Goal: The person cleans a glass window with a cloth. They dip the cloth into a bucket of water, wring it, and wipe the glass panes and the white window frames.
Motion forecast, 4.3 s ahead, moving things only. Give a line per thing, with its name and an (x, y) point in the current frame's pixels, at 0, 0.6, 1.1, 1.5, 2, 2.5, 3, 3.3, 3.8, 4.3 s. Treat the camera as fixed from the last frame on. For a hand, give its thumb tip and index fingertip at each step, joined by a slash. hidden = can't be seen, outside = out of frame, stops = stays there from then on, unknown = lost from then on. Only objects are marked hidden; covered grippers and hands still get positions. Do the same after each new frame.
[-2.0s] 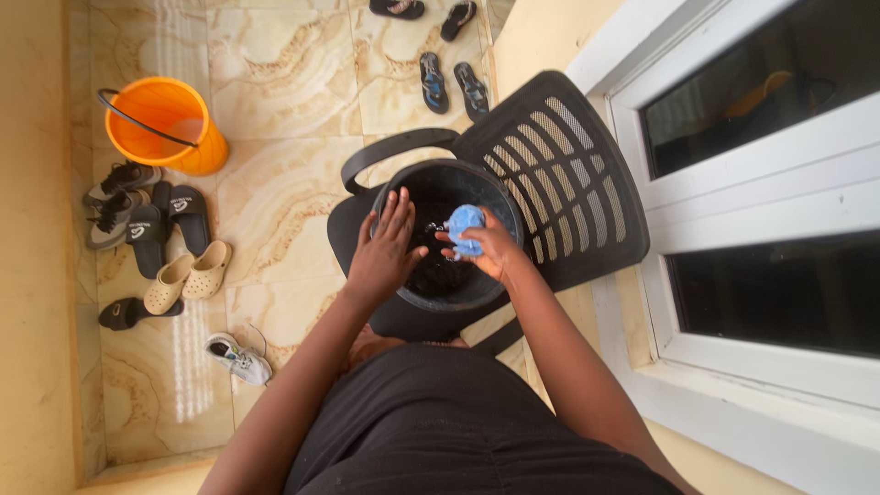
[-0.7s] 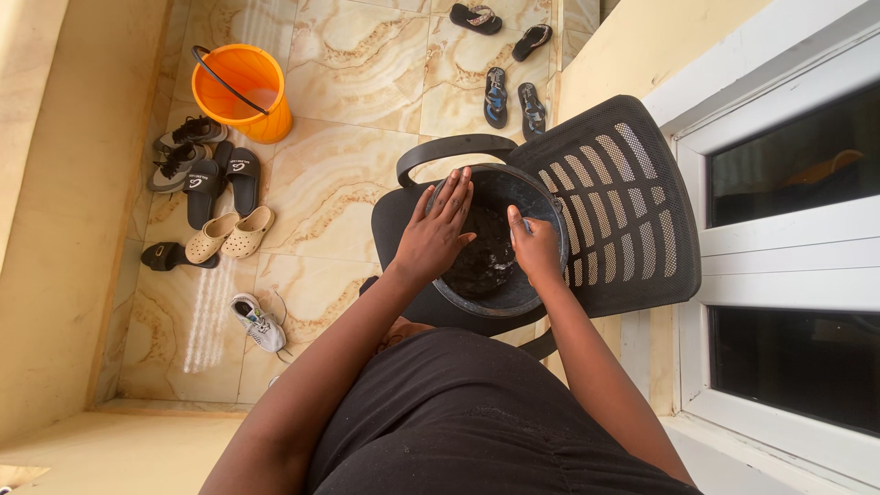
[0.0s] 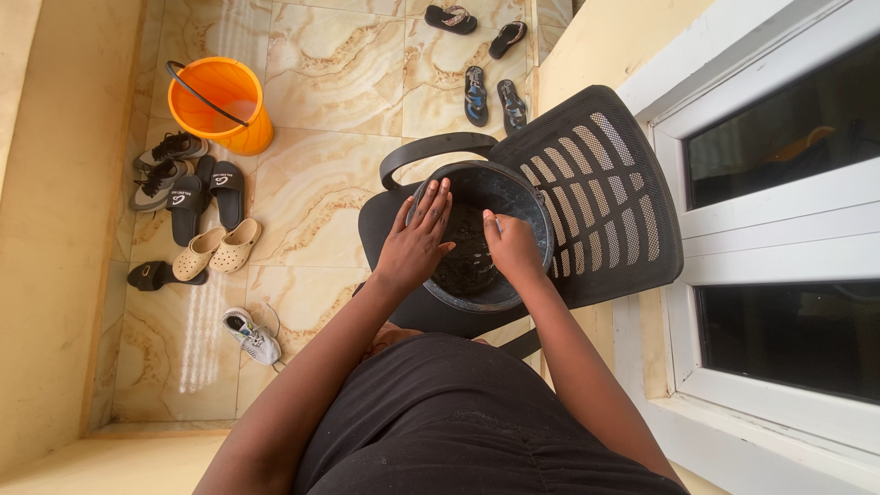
small blue cleaning cloth: (502, 229) (497, 230) (559, 272) (730, 344) outside outside outside outside outside outside
left hand: (456, 246)/(448, 194) (458, 252)/(463, 199) (499, 265)/(510, 205) (573, 288)/(594, 229) (746, 300)/(706, 280) outside/(861, 279) outside outside outside outside
right hand: (485, 211)/(494, 241) (479, 219)/(499, 235) (548, 263)/(561, 258) (768, 353)/(742, 333) outside outside outside (848, 372)/outside outside outside

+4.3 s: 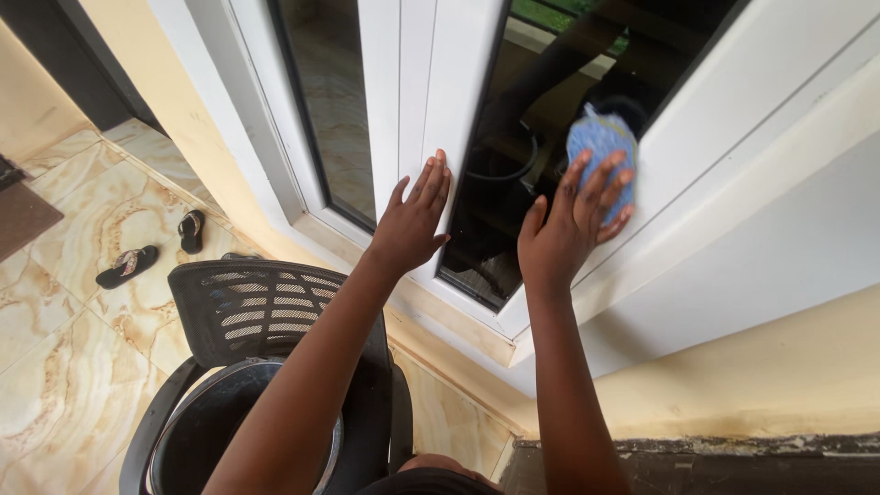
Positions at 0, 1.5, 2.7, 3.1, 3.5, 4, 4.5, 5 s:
small blue cleaning cloth: (602, 154) (501, 233) (454, 263) (488, 211) (451, 274) (525, 219) (489, 269) (444, 161)
left hand: (450, 239)/(447, 170) (448, 241)/(445, 168) (414, 274)/(401, 215) (408, 258)/(411, 211) (391, 255)/(393, 207) (391, 274)/(388, 227) (391, 281)/(380, 234) (382, 285)/(367, 240)
right hand: (544, 201)/(582, 158) (475, 274)/(483, 238) (461, 297)/(454, 261) (471, 254)/(470, 223) (454, 303)/(449, 270) (474, 248)/(507, 220) (469, 307)/(482, 274) (420, 213)/(429, 171)

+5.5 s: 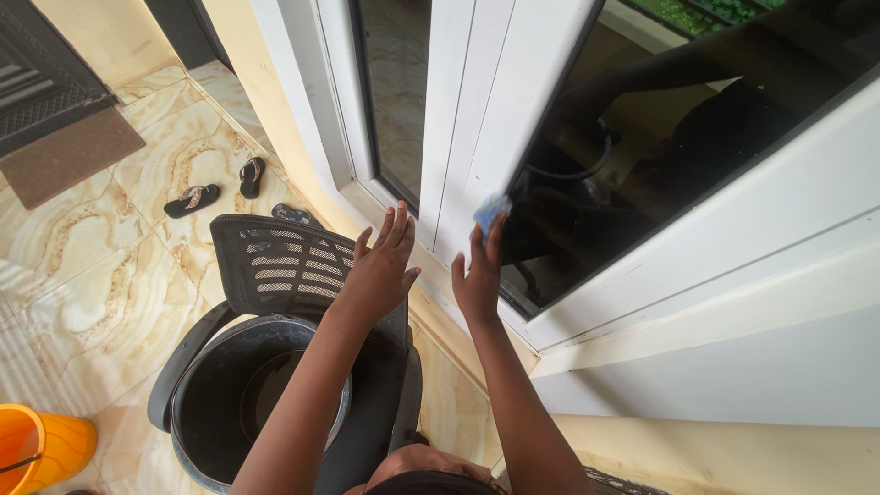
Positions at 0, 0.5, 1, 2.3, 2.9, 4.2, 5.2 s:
small blue cleaning cloth: (492, 213) (469, 261) (500, 224) (615, 222) (546, 255) (562, 238) (486, 284)
left hand: (418, 268)/(408, 217) (428, 266)/(419, 215) (418, 268)/(410, 217) (425, 295)/(428, 241) (410, 291)/(408, 239) (412, 288)/(413, 235) (367, 356)/(364, 305)
right hand: (462, 252)/(478, 216) (467, 298)/(465, 273) (482, 251)/(490, 232) (594, 256)/(612, 232) (498, 263)/(557, 244) (530, 249)/(548, 216) (483, 300)/(476, 282)

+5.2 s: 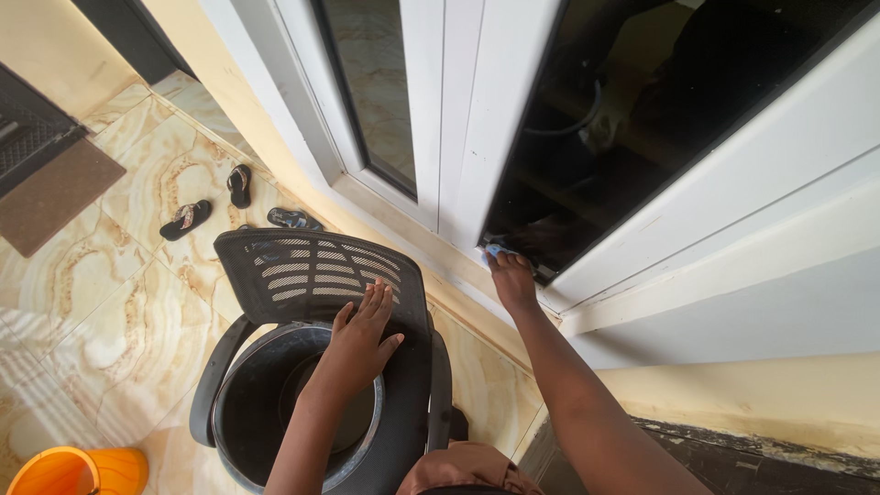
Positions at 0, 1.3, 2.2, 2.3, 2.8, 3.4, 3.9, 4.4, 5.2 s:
small blue cleaning cloth: (498, 252) (548, 290) (463, 124) (454, 135) (435, 219) (509, 299) (613, 296) (547, 320) (496, 275)
left hand: (398, 336)/(386, 288) (389, 368)/(381, 317) (413, 325)/(389, 278) (414, 331)/(390, 284) (395, 364)/(365, 323) (395, 387)/(371, 342) (414, 388)/(402, 334) (374, 412)/(358, 358) (371, 419)/(345, 369)
right hand: (498, 268)/(487, 251) (537, 292)/(536, 274) (461, 149)/(448, 110) (449, 153)/(432, 122) (428, 232)/(423, 221) (506, 309)/(497, 299) (604, 277)/(621, 244) (539, 311)/(539, 286) (502, 283)/(494, 266)

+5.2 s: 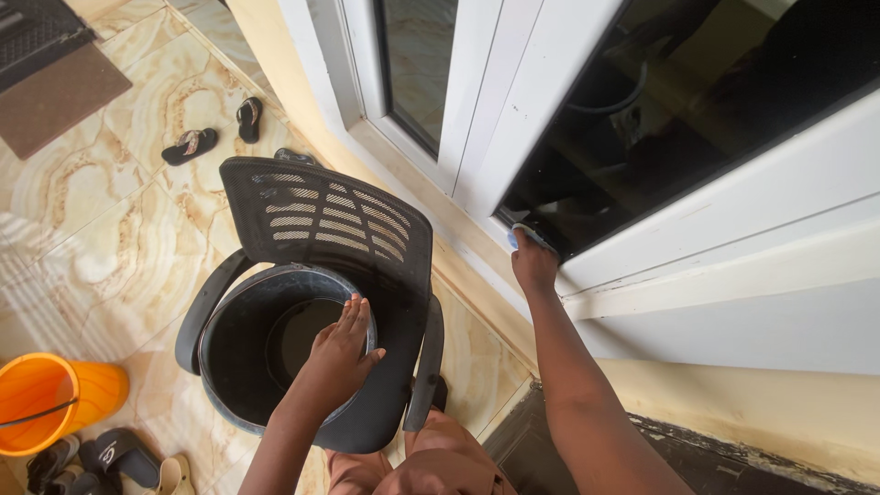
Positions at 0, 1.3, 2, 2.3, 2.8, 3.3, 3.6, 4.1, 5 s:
small blue cleaning cloth: (524, 238) (221, 354) (221, 354) (221, 354) (221, 354) (284, 369) hidden hidden (202, 374)
left hand: (380, 352)/(361, 300) (227, 430)/(194, 401) (258, 419)/(228, 382) (258, 414)/(226, 379) (244, 404)/(215, 376) (231, 402)/(209, 376) (230, 401)/(211, 375) (223, 405)/(210, 378) (174, 400)/(150, 373)
right hand: (520, 250)/(517, 232) (374, 334)/(375, 327) (324, 375)/(333, 327) (326, 372)/(329, 340) (319, 366)/(319, 353) (327, 385)/(339, 353) (351, 393)/(350, 382) (312, 347)/(300, 342) (284, 349)/(286, 346)

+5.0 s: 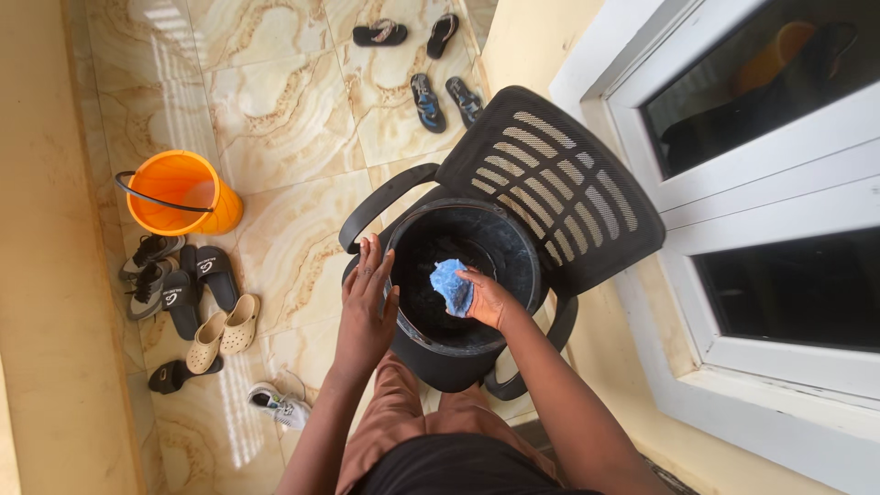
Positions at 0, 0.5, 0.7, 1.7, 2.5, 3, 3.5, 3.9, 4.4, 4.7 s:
small blue cleaning cloth: (452, 286) (484, 280) (491, 277) (498, 317) (480, 302) (481, 299) (484, 299) (494, 294) (485, 314) (488, 315)
right hand: (459, 274)/(453, 268) (479, 255)/(482, 228) (487, 247)/(484, 221) (500, 218)/(498, 255) (492, 232)/(475, 248) (484, 248)/(479, 254) (480, 254)/(474, 243) (499, 215)/(498, 237) (478, 249)/(475, 237) (482, 237)/(482, 247)

